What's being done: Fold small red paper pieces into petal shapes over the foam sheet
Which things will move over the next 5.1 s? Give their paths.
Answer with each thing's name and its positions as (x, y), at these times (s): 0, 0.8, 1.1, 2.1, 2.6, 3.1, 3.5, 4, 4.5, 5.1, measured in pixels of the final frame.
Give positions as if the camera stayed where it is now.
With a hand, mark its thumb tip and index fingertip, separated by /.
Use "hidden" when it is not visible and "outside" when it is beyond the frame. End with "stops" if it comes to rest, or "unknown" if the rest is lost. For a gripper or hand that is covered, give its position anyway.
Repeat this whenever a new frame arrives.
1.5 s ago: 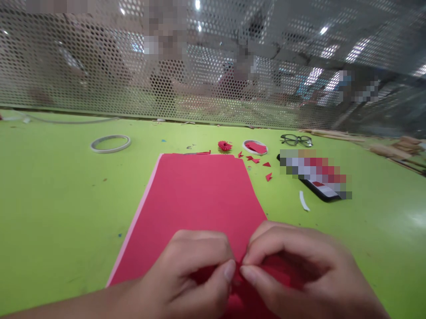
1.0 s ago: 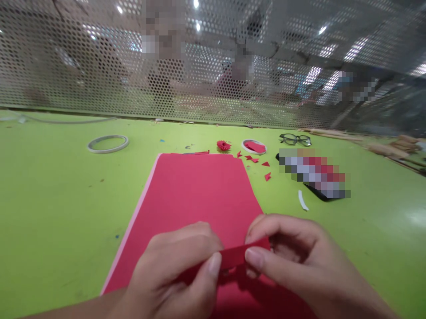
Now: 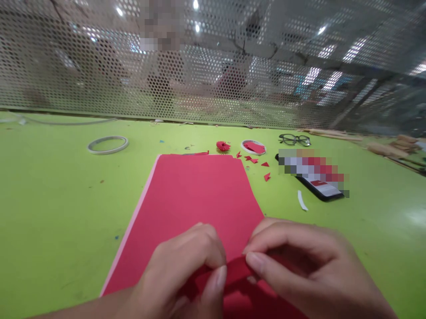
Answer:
small red paper piece: (234, 270) (236, 271) (237, 271) (236, 274) (235, 271) (237, 272) (235, 263) (234, 270) (237, 272) (241, 277)
left hand: (264, 262)/(236, 280) (217, 256)/(225, 296) (215, 261)/(225, 299) (215, 260)/(219, 300) (224, 256)/(218, 289) (228, 264)/(220, 293) (220, 252)/(224, 287) (223, 256)/(227, 292) (218, 258)/(220, 291) (223, 268)/(218, 295)
right hand: (249, 257)/(250, 270) (244, 261)/(249, 270) (247, 255)/(250, 273) (240, 262)/(245, 279) (241, 262)/(248, 269) (247, 261)/(253, 276) (234, 265)/(244, 270) (237, 261)/(238, 269) (235, 252)/(245, 268) (238, 250)/(252, 271)

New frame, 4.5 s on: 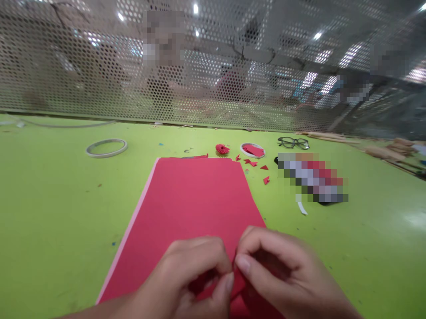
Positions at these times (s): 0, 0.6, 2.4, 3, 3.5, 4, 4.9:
small red paper piece: (236, 280) (240, 285) (236, 267) (232, 270) (236, 276) (236, 269) (228, 257)
left hand: (217, 265)/(219, 300) (222, 275)/(217, 305) (210, 260)/(209, 300) (220, 259)/(215, 293) (250, 243)/(236, 270) (221, 261)/(211, 297) (220, 247)/(213, 277)

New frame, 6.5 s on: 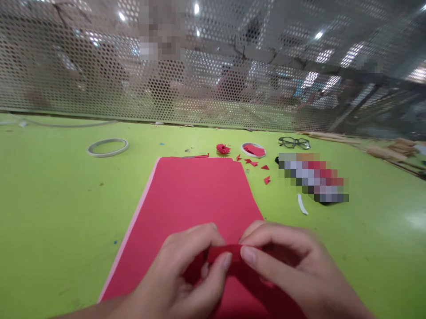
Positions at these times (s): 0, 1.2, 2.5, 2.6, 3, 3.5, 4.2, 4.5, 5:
small red paper piece: (234, 253) (223, 267) (246, 265) (245, 269) (243, 254) (236, 248) (235, 250) stops
left hand: (222, 252)/(223, 278) (217, 238)/(222, 260) (227, 246)/(250, 255) (230, 254)/(260, 267) (237, 257)/(245, 279) (233, 251)/(234, 252) (232, 250)/(234, 273) (230, 248)/(231, 272) (229, 247)/(231, 270)
right hand: (237, 249)/(241, 271) (213, 302)/(226, 314) (235, 249)/(244, 256) (233, 250)/(242, 257) (236, 251)/(240, 254) (243, 243)/(240, 261) (244, 246)/(239, 262) (243, 246)/(237, 262) (243, 247)/(235, 261)

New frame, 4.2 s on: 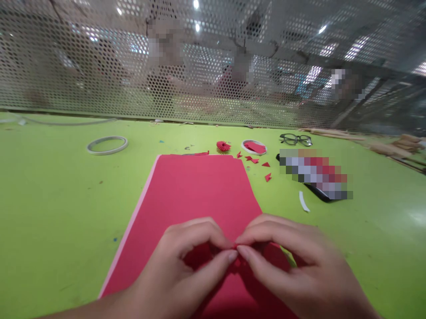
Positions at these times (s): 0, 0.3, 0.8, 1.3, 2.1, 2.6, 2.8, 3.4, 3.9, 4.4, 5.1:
small red paper piece: (235, 247) (235, 248) (235, 250) (233, 258) (236, 256) (233, 247) (235, 249) (234, 251) (234, 248) (238, 256) (239, 256)
black smartphone: (311, 177) (311, 177) (311, 177) (311, 177) (311, 177) (311, 177) (311, 177) (311, 177) (311, 177) (310, 177) (312, 165)
left hand: (231, 247)/(233, 270) (229, 246)/(231, 269) (229, 245)/(230, 268) (226, 253)/(227, 282) (234, 255)/(234, 284) (229, 249)/(226, 279) (235, 250)/(227, 282) (225, 236)/(224, 256) (228, 240)/(215, 272) (226, 244)/(217, 266) (227, 249)/(216, 271)
right hand: (244, 244)/(238, 259) (242, 244)/(237, 260) (243, 244)/(235, 258) (240, 252)/(236, 271) (245, 243)/(245, 259) (242, 249)/(244, 259) (244, 253)/(245, 264) (241, 249)/(245, 258) (234, 248)/(241, 258) (311, 176)/(312, 174) (310, 180)/(331, 160)

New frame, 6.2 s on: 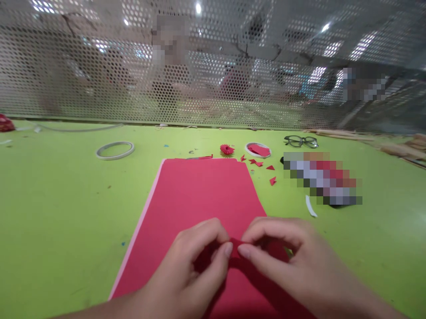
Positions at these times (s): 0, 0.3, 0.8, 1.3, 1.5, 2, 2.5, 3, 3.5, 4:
small red paper piece: (235, 248) (241, 255) (243, 276) (248, 268) (246, 264) (248, 265) (249, 265) (248, 263) (248, 263) (242, 250)
left hand: (229, 242)/(225, 264) (234, 254)/(223, 280) (234, 260)/(222, 285) (241, 258)/(225, 299) (236, 256)/(223, 296) (261, 253)/(246, 271) (240, 256)/(244, 290) (241, 252)/(244, 285) (239, 253)/(240, 286) (236, 243)/(240, 267)
right hand: (237, 249)/(241, 268) (244, 257)/(246, 270) (244, 267)/(249, 275) (256, 271)/(262, 276) (255, 269)/(263, 278) (263, 271)/(265, 291) (312, 173)/(316, 168) (316, 174)/(322, 170) (318, 175)/(321, 173) (307, 171)/(310, 167)

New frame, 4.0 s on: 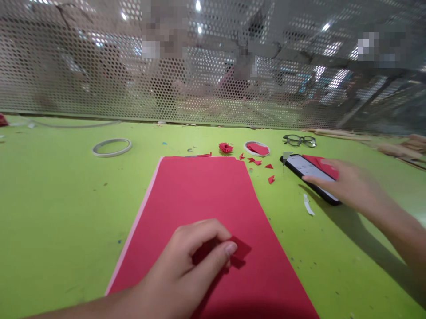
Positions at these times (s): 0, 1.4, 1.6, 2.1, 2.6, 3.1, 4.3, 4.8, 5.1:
small red paper piece: (240, 248) (235, 235) (233, 238) (229, 245) (245, 225) (232, 243) (234, 229) (229, 229) (233, 230)
left hand: (233, 241)/(237, 264) (229, 231)/(231, 243) (228, 229)/(232, 230) (228, 230)/(228, 238) (237, 244)/(237, 229) (242, 253)/(247, 240) (239, 231)/(237, 225) (241, 243)/(227, 238) (242, 242)/(222, 246)
right hand: (305, 170)/(308, 166) (243, 237)/(240, 245) (242, 238)/(237, 251) (240, 246)/(227, 245) (259, 226)/(254, 242) (236, 252)/(248, 273) (259, 238)/(243, 245) (247, 239)/(239, 254) (240, 236)/(240, 238)

